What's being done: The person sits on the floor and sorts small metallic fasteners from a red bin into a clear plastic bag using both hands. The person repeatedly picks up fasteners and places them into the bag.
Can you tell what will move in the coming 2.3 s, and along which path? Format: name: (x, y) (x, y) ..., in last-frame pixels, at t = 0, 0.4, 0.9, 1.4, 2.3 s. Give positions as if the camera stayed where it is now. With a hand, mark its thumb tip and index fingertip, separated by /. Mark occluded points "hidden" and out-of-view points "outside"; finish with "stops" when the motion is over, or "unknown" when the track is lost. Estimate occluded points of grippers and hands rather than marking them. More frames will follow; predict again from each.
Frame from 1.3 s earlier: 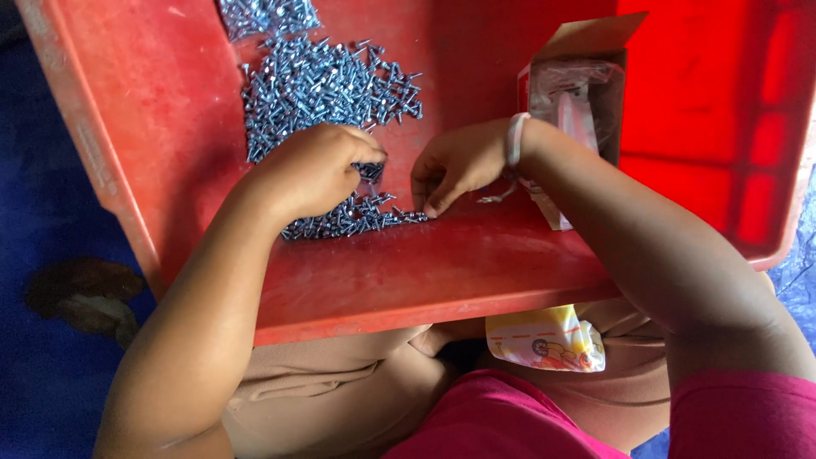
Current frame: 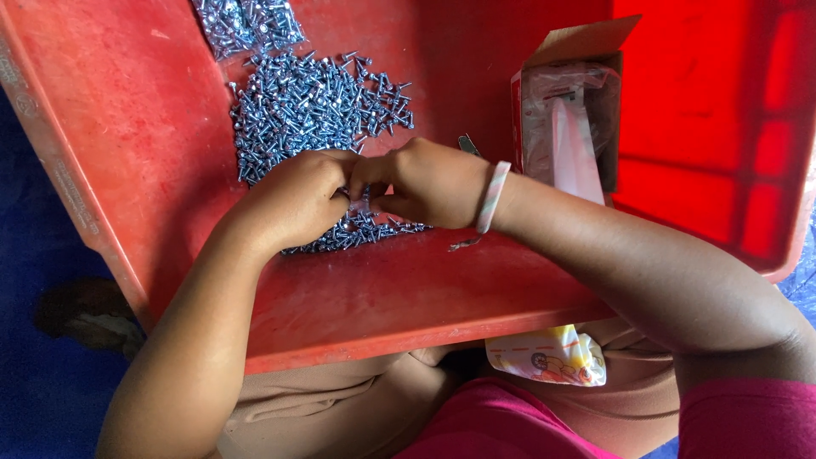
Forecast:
left hand: (345, 194)/(370, 186) (321, 187)/(356, 172) (332, 191)/(367, 175) (334, 190)/(367, 178) (353, 203)/(384, 197)
right hand: (366, 205)/(364, 201) (432, 229)/(434, 226) (424, 238)/(430, 229) (401, 271)/(394, 258) (368, 200)/(359, 202)

